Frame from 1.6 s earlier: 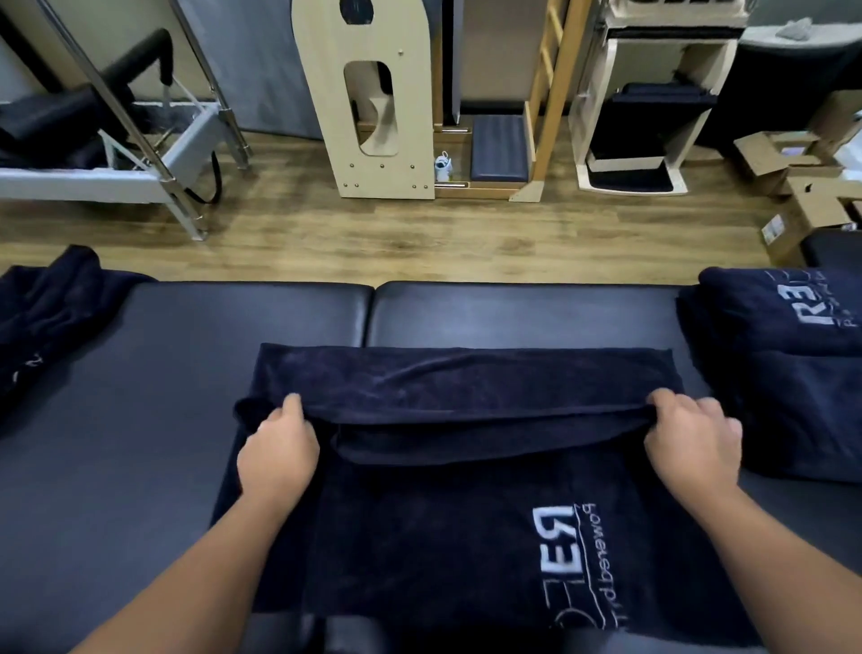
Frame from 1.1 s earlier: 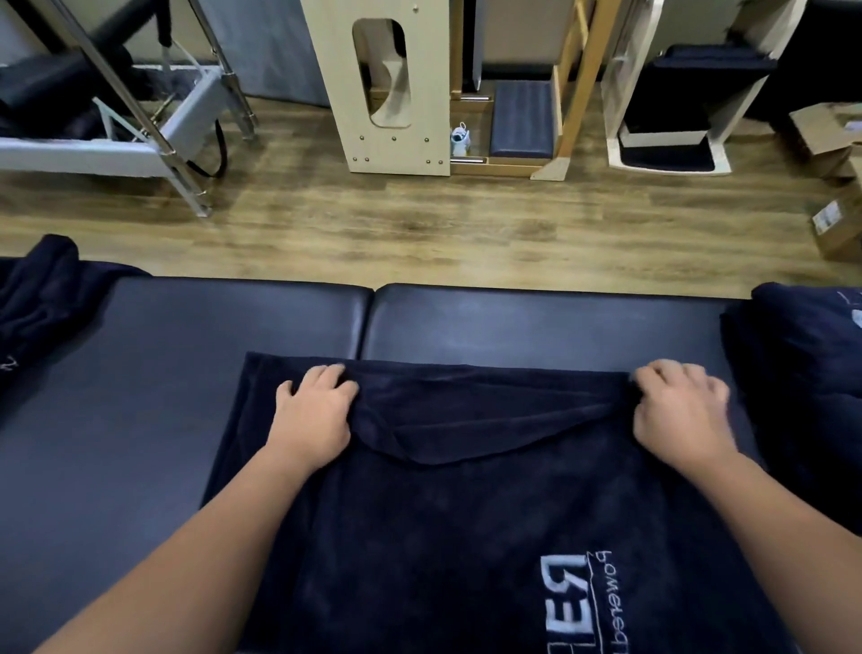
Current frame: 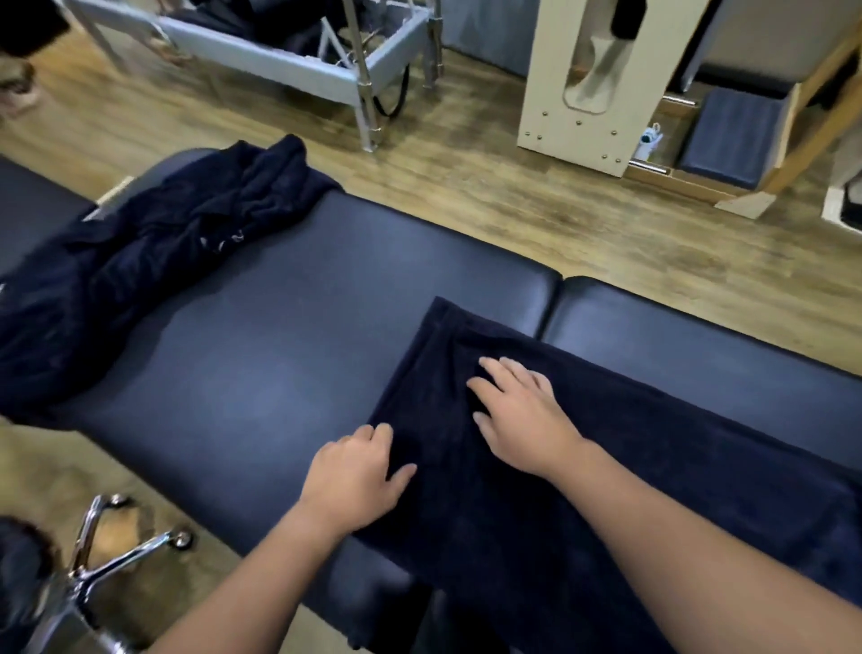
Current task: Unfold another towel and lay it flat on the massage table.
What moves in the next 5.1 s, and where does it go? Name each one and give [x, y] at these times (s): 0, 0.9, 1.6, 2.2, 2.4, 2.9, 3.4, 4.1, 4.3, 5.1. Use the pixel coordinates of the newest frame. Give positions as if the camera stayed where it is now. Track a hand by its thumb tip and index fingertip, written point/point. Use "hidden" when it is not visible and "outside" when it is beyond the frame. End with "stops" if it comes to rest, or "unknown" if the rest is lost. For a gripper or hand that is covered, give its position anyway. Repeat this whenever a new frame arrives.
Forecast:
navy towel with white lettering: [593, 499] [595, 514] [579, 509] [571, 501] [575, 504] [602, 495] [514, 510] [514, 510] [523, 510] [528, 475]
left hand: [415, 464]/[383, 452] [320, 518]/[310, 528] [327, 511]/[316, 491] [309, 468]/[294, 482] [309, 470]/[298, 467] [442, 462]/[409, 395] [641, 497]/[656, 428] outside outside [799, 482]/[834, 505]
right hand: [478, 416]/[472, 383] [468, 334]/[468, 338] [445, 309]/[427, 299] [429, 291]/[420, 273] [425, 310]/[410, 283] [458, 417]/[470, 381] [688, 472]/[731, 443] outside outside outside

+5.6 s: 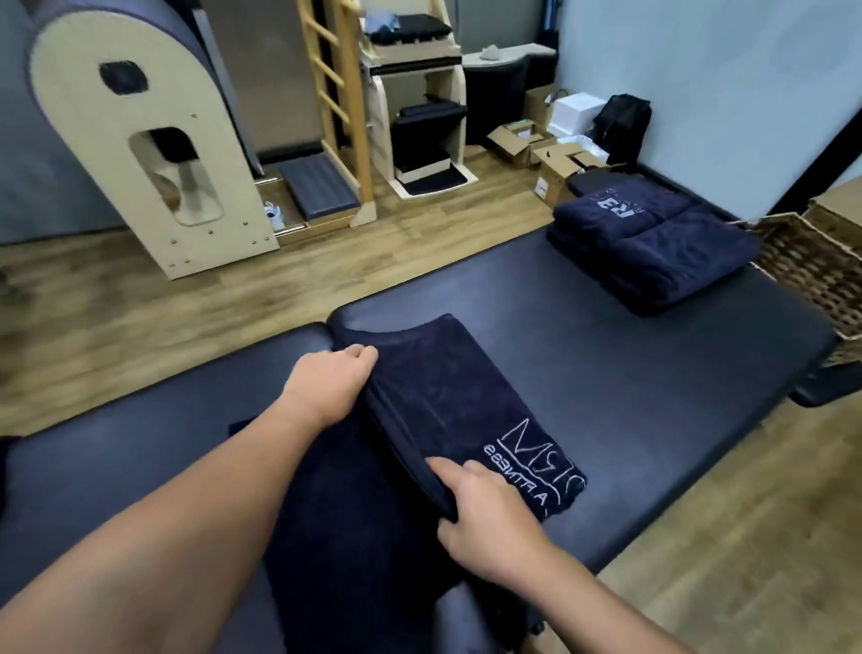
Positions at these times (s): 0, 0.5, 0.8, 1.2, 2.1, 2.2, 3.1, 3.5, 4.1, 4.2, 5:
navy towel with white lettering: [411, 465] [400, 476] [387, 488] [376, 493] [376, 493] [376, 493] [366, 443] [358, 424] [365, 420] [366, 420] [346, 421]
left hand: [340, 375]/[358, 364] [227, 479]/[234, 463] [334, 502]/[308, 446] [446, 417]/[449, 378] [416, 609]/[378, 539] outside/[362, 568] [254, 528]/[255, 484] [240, 395]/[228, 405] [248, 412]/[231, 428] [261, 441]/[244, 465] [232, 532]/[227, 516]
right hand: [444, 514]/[420, 455] [273, 649]/[268, 588] [417, 556]/[433, 480] [452, 547]/[448, 484] [500, 550]/[462, 497] [507, 557]/[480, 524] [484, 415]/[468, 401] [399, 324]/[406, 337] [393, 331]/[402, 320] [395, 331]/[409, 328] [405, 372]/[393, 346]

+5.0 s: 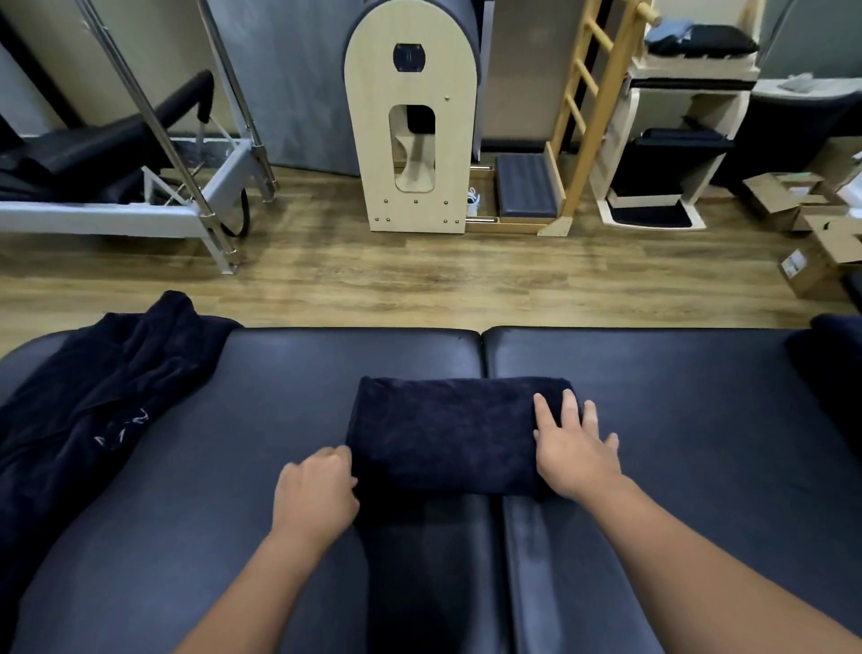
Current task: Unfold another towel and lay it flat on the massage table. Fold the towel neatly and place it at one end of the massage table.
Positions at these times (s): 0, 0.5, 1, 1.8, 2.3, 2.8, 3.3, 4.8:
navy towel with white lettering: [462, 436] [458, 433] [464, 438] [780, 579] outside outside outside hidden
left hand: [338, 492]/[341, 480] [421, 413]/[398, 377] [413, 431]/[397, 395] [788, 623]/[757, 544] outside outside outside outside
right hand: [543, 430]/[542, 396] [540, 418]/[537, 376] [550, 444]/[564, 407] outside outside outside outside outside

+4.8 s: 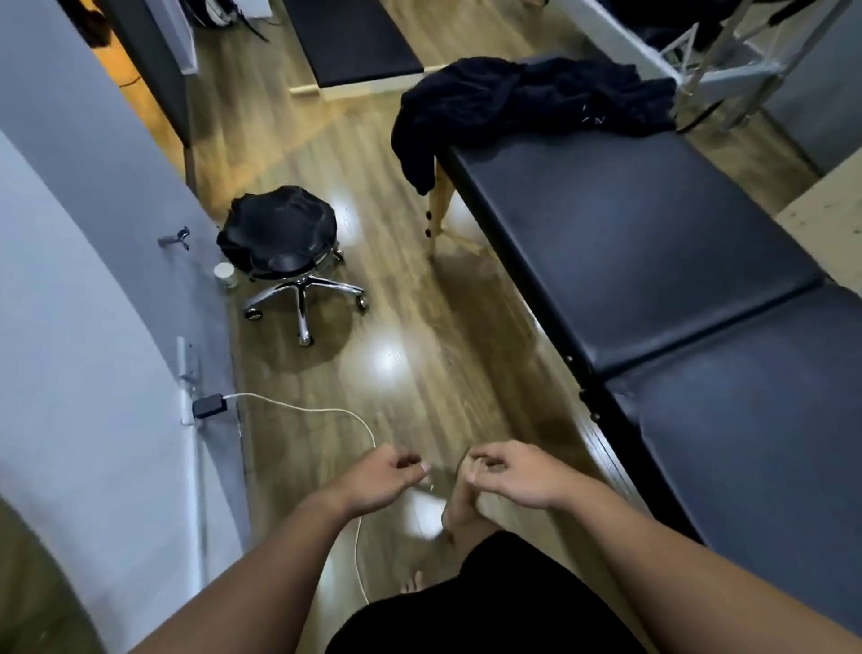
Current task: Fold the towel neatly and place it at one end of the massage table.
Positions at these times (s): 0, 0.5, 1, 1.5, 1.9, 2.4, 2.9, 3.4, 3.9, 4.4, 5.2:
navy plush towel with white logo: [525, 105] [525, 105] [525, 105] [525, 105] [518, 157] [528, 173] [528, 184] [541, 193] [621, 273] [674, 347] [696, 369]
left hand: [430, 467]/[422, 483] [412, 271]/[400, 298] [411, 172]/[407, 184] [455, 97]/[448, 102] [479, 111]/[483, 78] [475, 117]/[485, 96] [490, 117]/[496, 110] [518, 132]/[524, 126] [597, 197]/[615, 194] [671, 274]/[711, 266] [600, 301]/[636, 288]
right hand: [466, 480]/[472, 456] [443, 291]/[441, 286] [436, 160]/[446, 171] [503, 101]/[510, 107] [557, 100]/[558, 60] [567, 150]/[589, 134] [598, 122]/[601, 130] [623, 164]/[621, 164] [704, 278]/[720, 278] [810, 424]/[826, 427] [719, 473]/[744, 449]

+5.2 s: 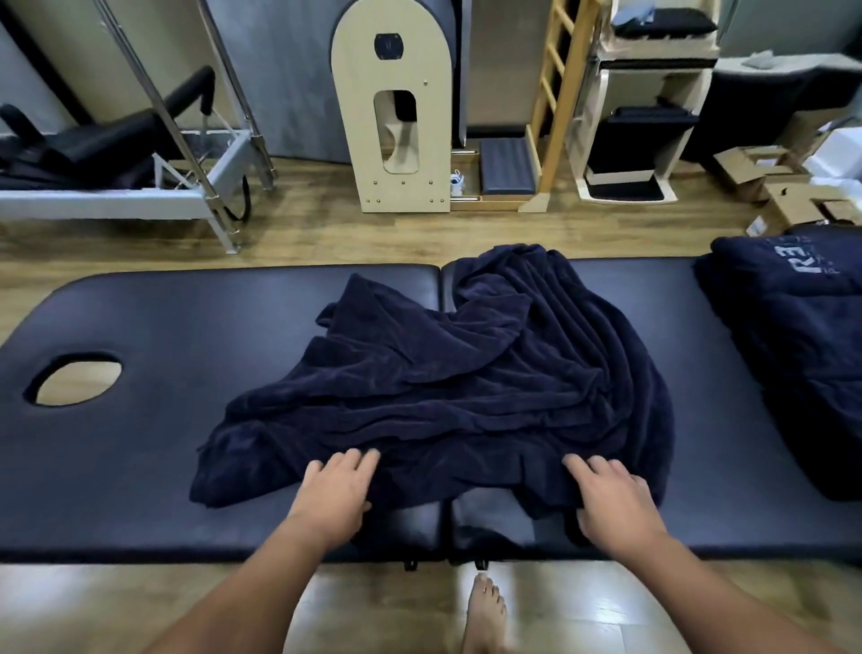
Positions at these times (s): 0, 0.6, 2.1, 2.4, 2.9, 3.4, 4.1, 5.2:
navy plush towel with white logo: [465, 391] [454, 530] [418, 344] [413, 339] [423, 331] [427, 326] [429, 318] [472, 319]
left hand: [367, 499]/[374, 448] outside [311, 272]/[296, 267] [393, 314]/[370, 270] [427, 349]/[402, 289] [424, 352]/[402, 288] [512, 354]/[526, 291] [519, 359]/[532, 289]
right hand: [585, 507]/[566, 462] outside [494, 299]/[498, 296] [482, 275]/[485, 257] [530, 266]/[511, 257] [529, 243]/[541, 233] [546, 280]/[546, 271] [599, 289]/[609, 273]

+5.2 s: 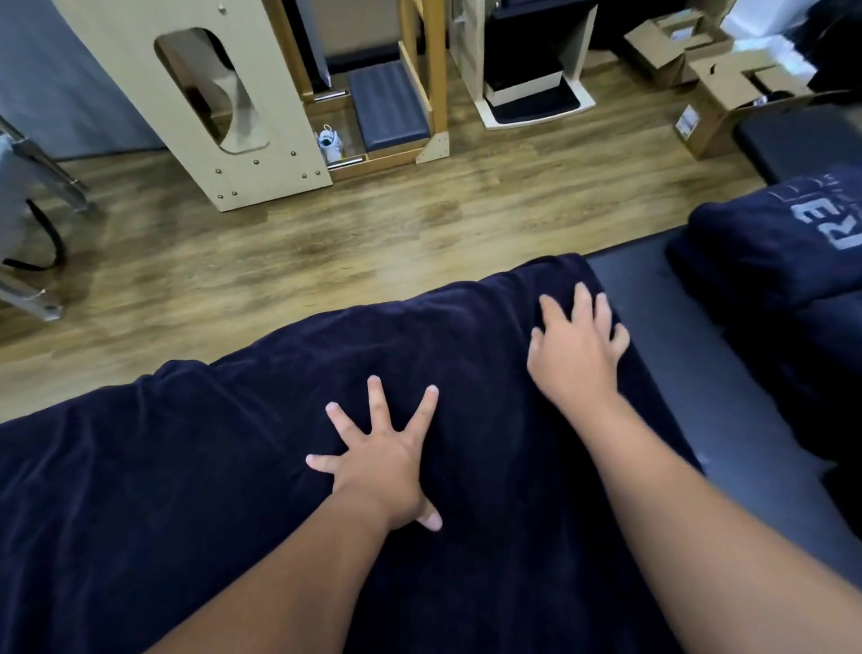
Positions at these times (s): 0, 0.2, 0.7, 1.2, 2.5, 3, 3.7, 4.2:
navy plush towel with white logo: [337, 485] [389, 503] [401, 536] [379, 595] outside outside [155, 648] [172, 563]
left hand: [437, 520]/[431, 382] [439, 524]/[436, 388] outside/[576, 605] outside/[549, 652] outside outside outside outside
right hand: [538, 337]/[547, 303] [574, 451]/[587, 409] outside outside outside outside outside/[71, 560] [53, 603]/[88, 484]

